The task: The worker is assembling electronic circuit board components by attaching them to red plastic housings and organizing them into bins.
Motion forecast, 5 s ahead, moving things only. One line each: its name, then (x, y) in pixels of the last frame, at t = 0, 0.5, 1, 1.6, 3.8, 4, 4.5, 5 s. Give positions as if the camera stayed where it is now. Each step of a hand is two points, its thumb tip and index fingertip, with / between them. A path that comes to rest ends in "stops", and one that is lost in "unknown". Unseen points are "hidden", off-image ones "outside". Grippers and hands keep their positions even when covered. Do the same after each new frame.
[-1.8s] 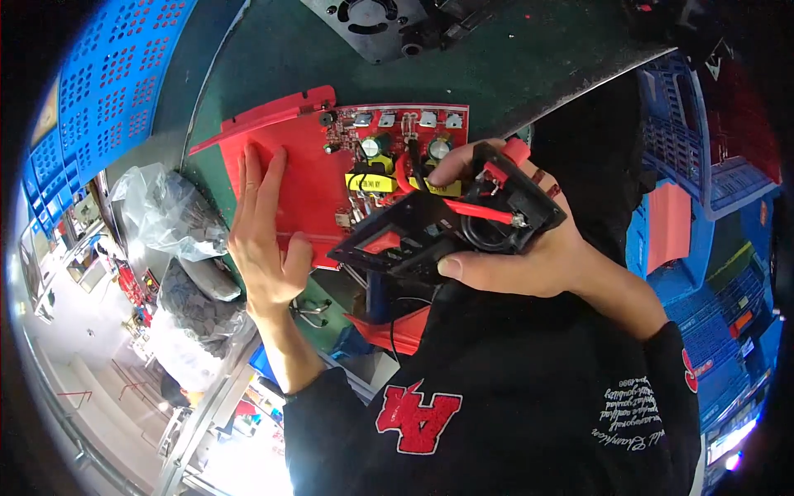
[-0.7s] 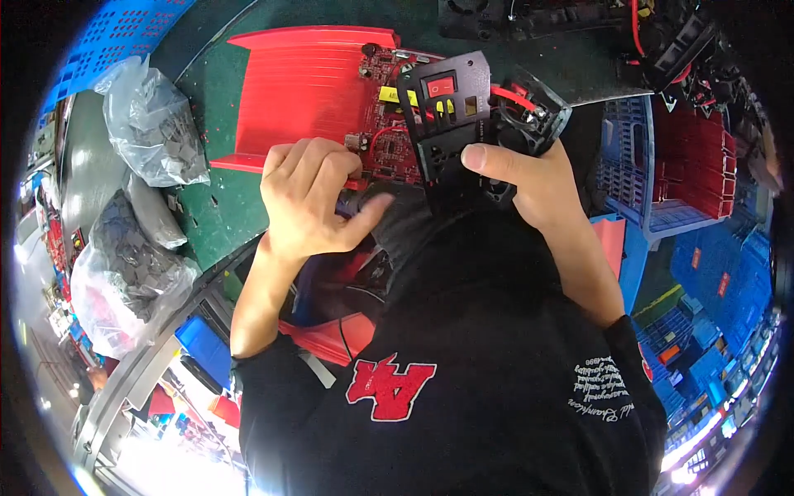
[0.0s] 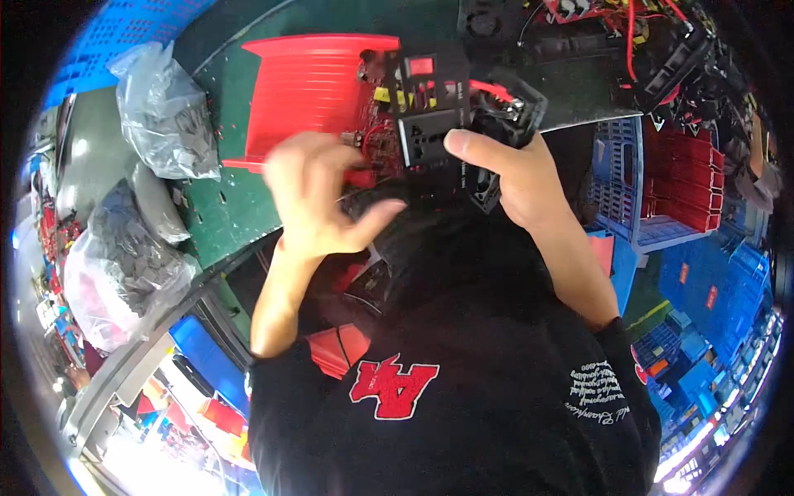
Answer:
red housing shell: (310, 105) (287, 101) (298, 88) (261, 41) hidden hidden hidden hidden
red circuit board with black end panels: (434, 118) (339, 98) (334, 91) (304, 3) hidden hidden hidden hidden
left hand: (386, 185)/(347, 154) (275, 128)/(228, 126) (303, 131)/(320, 130) (295, 32)/(321, 27) outside (362, 50)/(342, 49) (398, 177)/(391, 168) (618, 241)/(607, 229)
right hand: (454, 146)/(450, 101) (347, 109)/(362, 85) (373, 115)/(361, 106) (308, 49)/outside (594, 180)/(608, 170) (650, 186)/(652, 190) (662, 180)/(661, 179) (711, 302)/(718, 296)

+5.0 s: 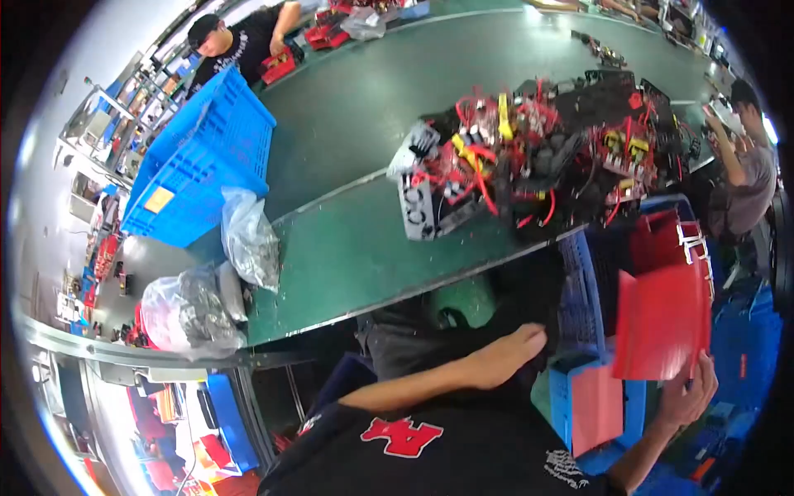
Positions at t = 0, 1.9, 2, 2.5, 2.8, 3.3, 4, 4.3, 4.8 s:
red housing shell: (661, 322) (360, 315) (362, 313) (371, 300) (338, 275) (324, 252) stops
red circuit board with black end panels: (614, 130) (614, 130) (614, 130) (614, 130) (614, 130) (611, 102) (646, 58) (663, 76) (431, 282)
left hand: (539, 340)/(541, 337) (329, 287)/(333, 266) (340, 285)/(339, 262) (328, 277)/(327, 267) (299, 263)/(298, 256) (280, 232)/(277, 242) (379, 286)/(382, 283) (416, 233)/(482, 268) (323, 278)/(331, 247)
right hand: (688, 361)/(696, 350) (389, 266)/(379, 276) (388, 266)/(378, 276) (385, 273)/(380, 279) (381, 273)/(388, 251) (570, 77)/(619, 75) (671, 24)/(662, 16) unknown

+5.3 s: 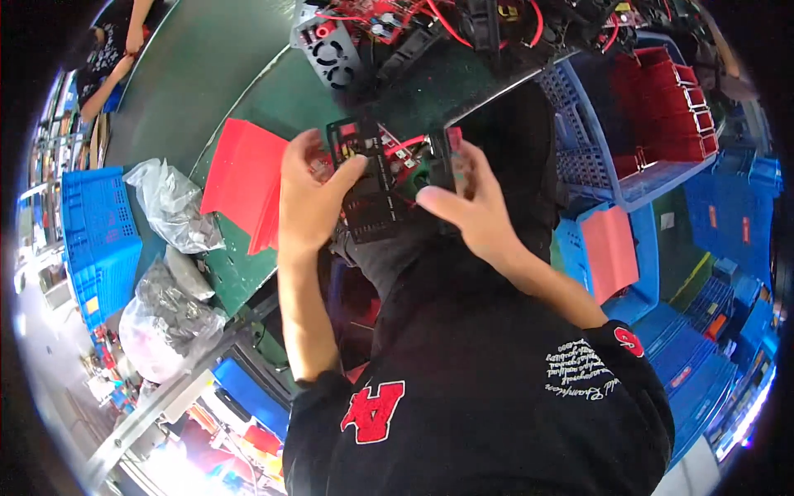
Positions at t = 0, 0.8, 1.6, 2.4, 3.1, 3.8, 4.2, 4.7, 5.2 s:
red housing shell: (246, 181) (246, 181) (244, 171) (299, 186) (301, 185) (299, 182) (298, 185) (296, 184) (285, 175)
red circuit board with black end panels: (395, 174) (424, 188) (508, 156) (403, 172) (399, 193) (387, 183) (389, 175) (391, 174) (363, 163)
left hand: (360, 159)/(320, 132) (470, 226)/(374, 187) (302, 150)/(271, 174) (317, 221)/(312, 232) (317, 225)/(308, 232) (318, 224)/(309, 232) (321, 234)/(311, 241) (316, 232)/(306, 233) (318, 228)/(306, 232)
right hand: (428, 186)/(444, 142) (498, 266)/(451, 182) (508, 148)/(478, 160) (443, 233)/(448, 164) (424, 255)/(427, 198) (422, 261)/(416, 196) (426, 259)/(417, 206) (430, 266)/(412, 207) (394, 256)/(380, 195)

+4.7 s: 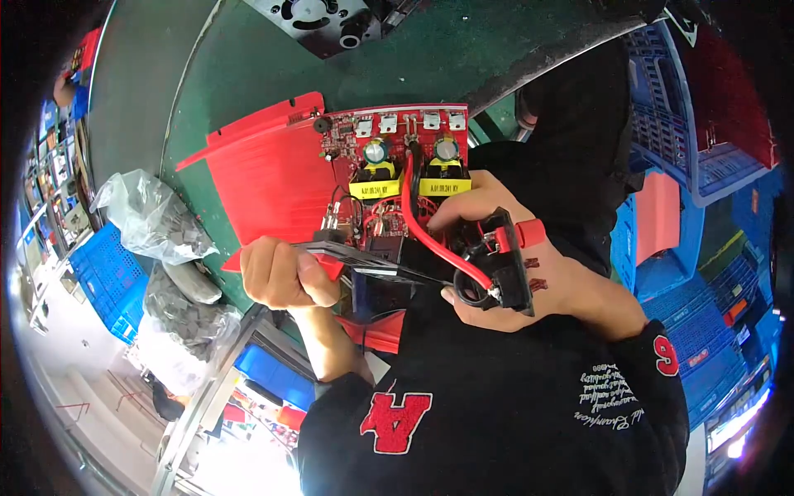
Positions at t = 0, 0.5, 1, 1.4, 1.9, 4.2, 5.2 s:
red housing shell: (273, 180) (257, 173) (273, 161) (234, 168) (83, 136) stops
red circuit board with black end panels: (403, 198) (357, 192) (263, 229) (249, 193) (276, 169) (66, 138) (66, 138)
left hand: (309, 253)/(300, 243) (311, 246)/(299, 246) (233, 222)/(222, 203) (231, 246)/(204, 225) (203, 167)/(197, 149) (170, 145)/(206, 79) (271, 178)/(246, 175)
right hand: (465, 298)/(440, 223) (417, 292)/(389, 210) (338, 262)/(349, 197) (268, 221)/(272, 146) (251, 134)/(278, 131) unknown

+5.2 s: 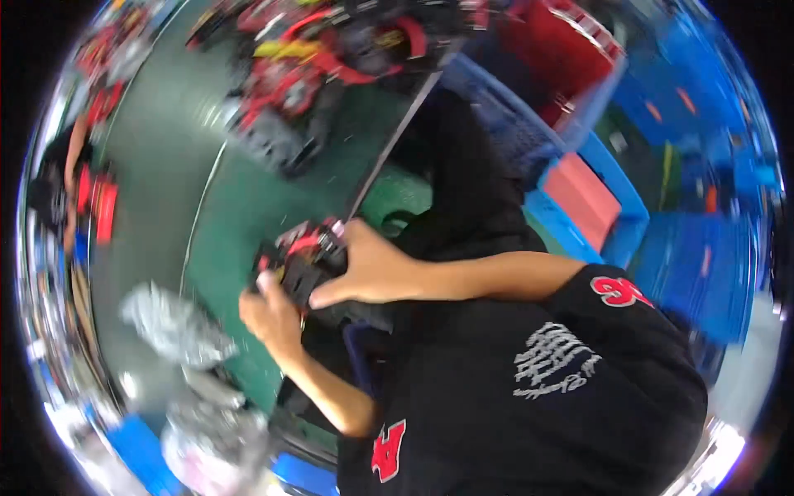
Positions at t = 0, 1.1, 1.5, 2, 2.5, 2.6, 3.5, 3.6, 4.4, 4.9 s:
red circuit board with black end panels: (304, 263) (597, 201) (574, 192) (584, 184) (498, 187) (494, 191) (447, 195) (445, 200) (442, 208) (417, 207)
red housing shell: hidden (496, 14) (521, 0) (404, 178) (272, 252) (272, 252) (282, 248) (283, 248) (281, 248) (276, 266)
left hand: (274, 269)/(253, 281) (502, 14)/(496, 7) outside (351, 231)/(355, 220) (255, 300)/(248, 307) (236, 272)/(218, 282) (242, 231)/(235, 239) (241, 227)/(233, 243) (237, 243)/(224, 252) (251, 308)/(257, 330)
right hand: (322, 294)/(310, 241) (617, 217)/(606, 207) (600, 209)/(581, 184) (593, 153)/(576, 146) (546, 183)/(501, 153) (547, 189)/(499, 161) (514, 190)/(472, 165) (514, 195)/(469, 171) (511, 205)/(464, 180) (482, 195)/(443, 176)

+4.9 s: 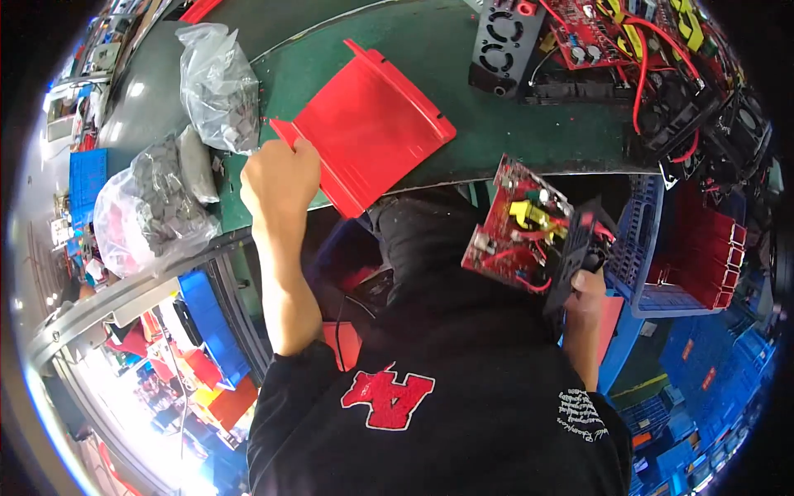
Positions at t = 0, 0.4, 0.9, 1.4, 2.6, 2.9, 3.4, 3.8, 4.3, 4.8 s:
red circuit board with black end panels: (536, 233) (504, 177) (393, 72) (392, 79) stops
red housing shell: (366, 128) (341, 122) (313, 123) (312, 124) (310, 145) (295, 143) (311, 141) (291, 139) (314, 123) (309, 114)
left hand: (304, 139)/(287, 161) (270, 137)/(249, 157) (257, 181)/(245, 177) (256, 177)/(253, 176) (266, 171)/(272, 156) (235, 158)/(254, 145) (293, 184)/(297, 163) (266, 185)/(273, 165) (303, 200)/(305, 179) (295, 183)/(294, 169)
right hand: (577, 280)/(565, 226) (523, 232)/(554, 167) (450, 86)/(464, 63) (405, 213)/(411, 182) (288, 189)/(293, 184) (276, 193)/(285, 190) (308, 180)/(308, 178) (289, 181)/(289, 181) (321, 188)/(323, 186) (357, 200)/(362, 200)

